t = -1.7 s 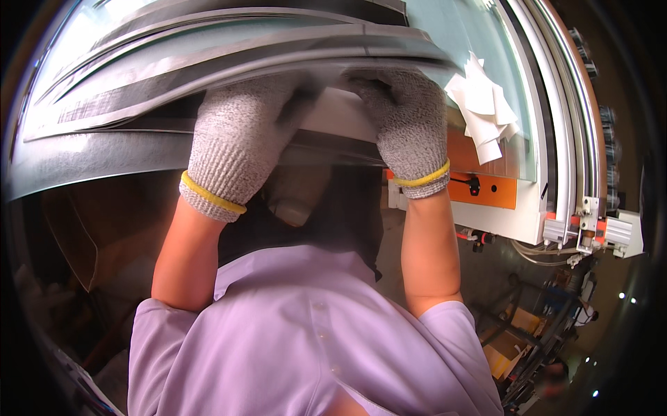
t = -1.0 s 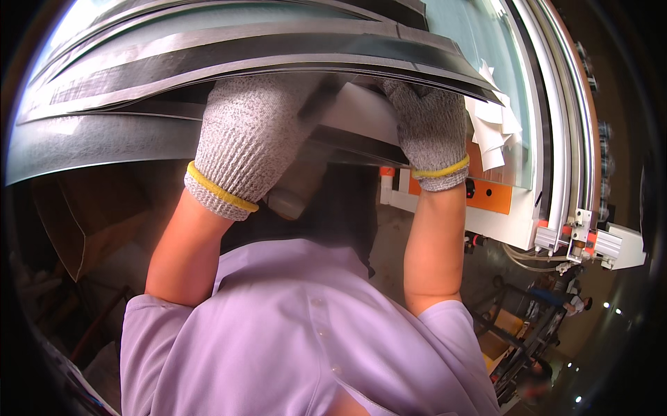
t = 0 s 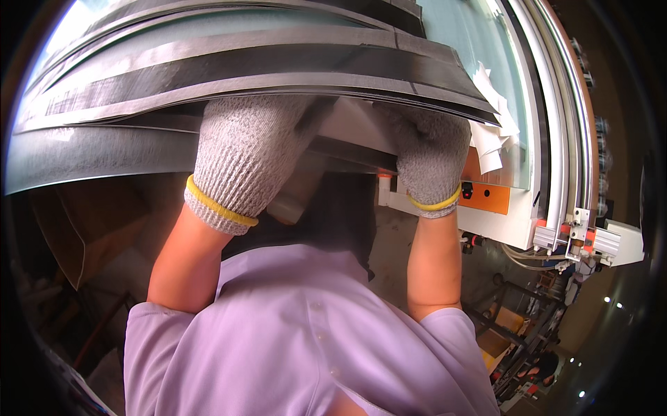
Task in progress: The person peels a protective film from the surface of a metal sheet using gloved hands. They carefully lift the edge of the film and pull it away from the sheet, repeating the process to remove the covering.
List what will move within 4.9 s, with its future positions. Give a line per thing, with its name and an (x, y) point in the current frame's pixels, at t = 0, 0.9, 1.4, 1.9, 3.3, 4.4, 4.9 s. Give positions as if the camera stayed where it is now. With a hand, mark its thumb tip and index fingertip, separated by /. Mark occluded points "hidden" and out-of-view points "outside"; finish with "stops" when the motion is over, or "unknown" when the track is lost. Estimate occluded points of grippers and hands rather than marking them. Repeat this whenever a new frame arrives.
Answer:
bunch of long dark film strips with grey edges: (266, 62) (273, 63) (262, 55) (260, 62) (262, 62) (273, 51) (262, 50)
left hand: (321, 112)/(311, 86) (310, 113)/(309, 84) (305, 103)/(293, 79) (304, 111)/(296, 92) (294, 110)/(308, 88) (275, 93)/(293, 67) (303, 93)/(300, 69)
right hand: (383, 104)/(377, 82) (400, 102)/(400, 78) (364, 104)/(368, 86) (377, 133)/(373, 114) (364, 133)/(384, 92) (436, 84)/(444, 71) (430, 65)/(427, 61)

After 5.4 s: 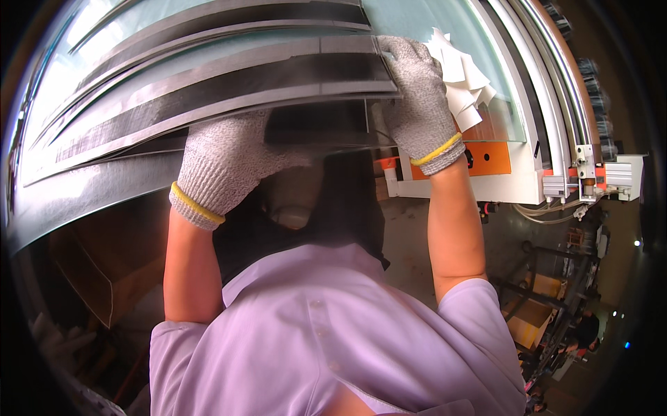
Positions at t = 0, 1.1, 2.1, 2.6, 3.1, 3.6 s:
bunch of long dark film strips with grey edges: (229, 83) (224, 75) (241, 85) (245, 80) stops
left hand: (299, 155)/(274, 91) (309, 101)/(306, 58) (303, 116)/(306, 98) stops
right hand: (385, 76)/(371, 56) (379, 94)/(391, 63) (399, 97)/(391, 69) (379, 86)/(378, 80) (376, 92)/(377, 86) (378, 90)/(380, 80)

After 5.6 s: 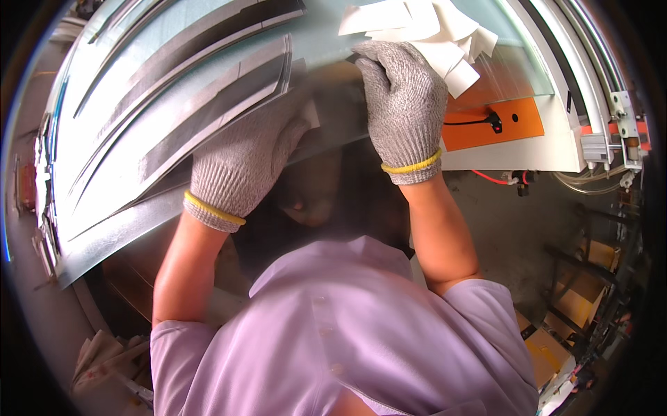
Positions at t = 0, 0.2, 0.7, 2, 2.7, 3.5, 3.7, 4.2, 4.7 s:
white backing paper piece: (311, 114) (311, 114) (311, 114) (311, 114) (311, 114) (311, 114) (311, 114) (280, 121) (372, 82)
left hand: (290, 124)/(306, 86) (277, 129)/(298, 88) (281, 140)/(292, 110) (289, 143)/(295, 117) (287, 142)/(294, 110) (290, 143)/(285, 107) (292, 142)/(284, 106) (286, 162)/(251, 89) (281, 161)/(233, 103)
right hand: (364, 63)/(361, 47) (366, 67)/(363, 53) (336, 80)/(327, 69) (339, 77)/(328, 67) (337, 82)/(327, 71) (330, 97)/(322, 84) (349, 94)/(341, 78) (311, 101)/(319, 85) (425, 56)/(429, 50)

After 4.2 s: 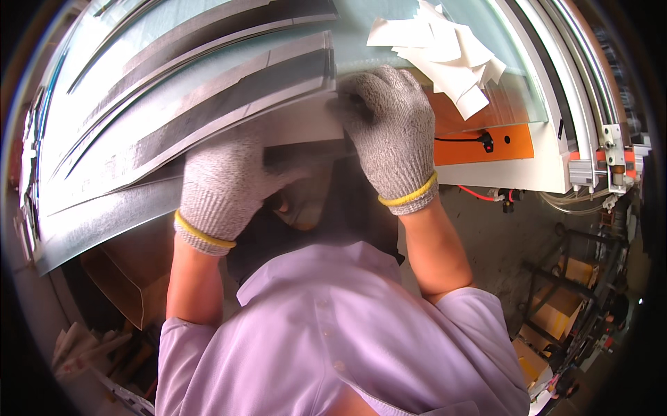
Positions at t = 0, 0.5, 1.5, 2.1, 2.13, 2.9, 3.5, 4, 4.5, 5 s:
bunch of long dark film strips with grey edges: (208, 108) (202, 112) (201, 108) (201, 111) (199, 109) (211, 95) (210, 95) (209, 102) (209, 107) (213, 107)
white backing paper piece: (304, 123) (404, 99) (439, 87) (439, 87) (439, 87) hidden hidden hidden hidden hidden
left hand: (297, 164)/(272, 85) (292, 163)/(247, 97) (269, 133)/(246, 99) (306, 191)/(301, 156) (321, 200)/(322, 168) (302, 115)/(313, 93) (305, 119)/(314, 94) (313, 107)/(322, 79) (307, 125)/(312, 101) (308, 129)/(311, 106)
right hand: (333, 107)/(343, 92) (451, 80)/(455, 75) (403, 116)/(394, 93) (329, 86)/(321, 72) (328, 84)/(320, 70) (356, 73)/(350, 66) (353, 83)/(351, 72) (380, 73)/(377, 60) (349, 87)/(347, 77) (353, 91)/(347, 81)

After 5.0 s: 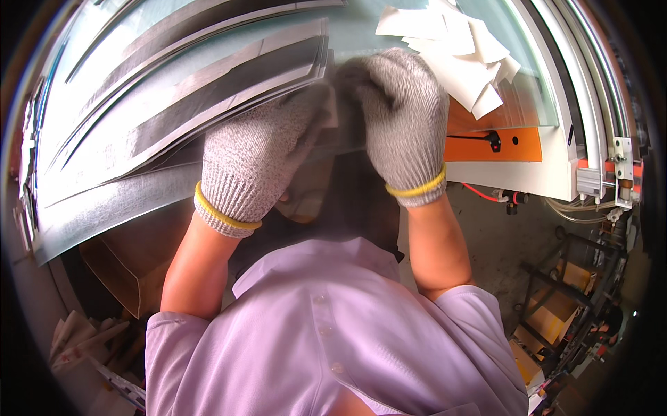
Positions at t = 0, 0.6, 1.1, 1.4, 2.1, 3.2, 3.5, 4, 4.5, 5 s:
bunch of long dark film strips with grey edges: (208, 96) (207, 96) (181, 84) (175, 79) (188, 86) (185, 91) (183, 91) (195, 99) (195, 92) (201, 92)
white backing paper piece: (327, 108) (327, 108) (282, 88) (281, 91) (274, 113) (420, 42) (420, 42) hidden hidden hidden
left hand: (309, 121)/(312, 96) (311, 123)/(307, 98) (273, 139)/(225, 59) (265, 131)/(226, 41) (282, 157)/(230, 84) (250, 131)/(225, 85) (240, 131)/(228, 98) (306, 128)/(305, 91) (303, 112)/(310, 82) (300, 119)/(306, 94)
right hand: (359, 83)/(353, 71) (371, 80)/(362, 65) (319, 77)/(331, 61) (320, 68)/(329, 65) (308, 111)/(313, 104) (346, 101)/(348, 86) (318, 104)/(330, 87) (378, 66)/(363, 40) (368, 73)/(366, 59) (353, 80)/(345, 68)

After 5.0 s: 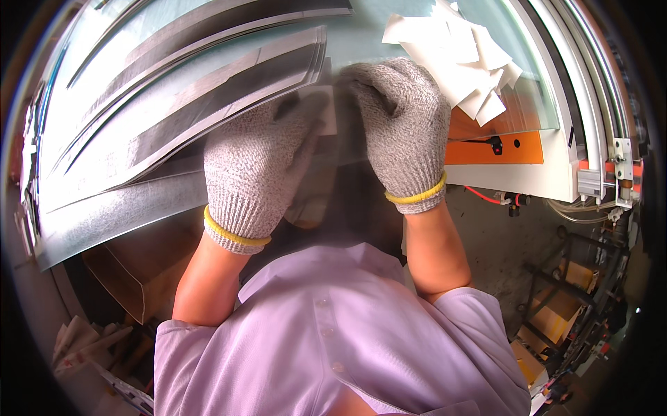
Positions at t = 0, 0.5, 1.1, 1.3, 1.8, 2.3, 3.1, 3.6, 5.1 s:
bunch of long dark film strips with grey edges: (208, 101) (210, 103) (200, 108) (195, 106) (193, 101) (188, 106) (206, 104) (207, 106) (210, 110)
white backing paper piece: (326, 111) (326, 111) (292, 121) (285, 115) (447, 70) (445, 92) stops
left hand: (308, 127)/(313, 102) (310, 127)/(313, 102) (300, 156)/(257, 84) (290, 157)/(243, 85) (285, 152)/(233, 90) (256, 143)/(242, 104) (292, 137)/(304, 111) (290, 137)/(305, 111) (303, 140)/(282, 97)
right hand: (359, 88)/(352, 77) (353, 97)/(351, 85) (340, 90)/(342, 83) (326, 88)/(333, 81) (471, 64)/(477, 53) (339, 98)/(333, 75) (357, 96)/(355, 88) (355, 96)/(356, 90) (353, 108)/(349, 95)

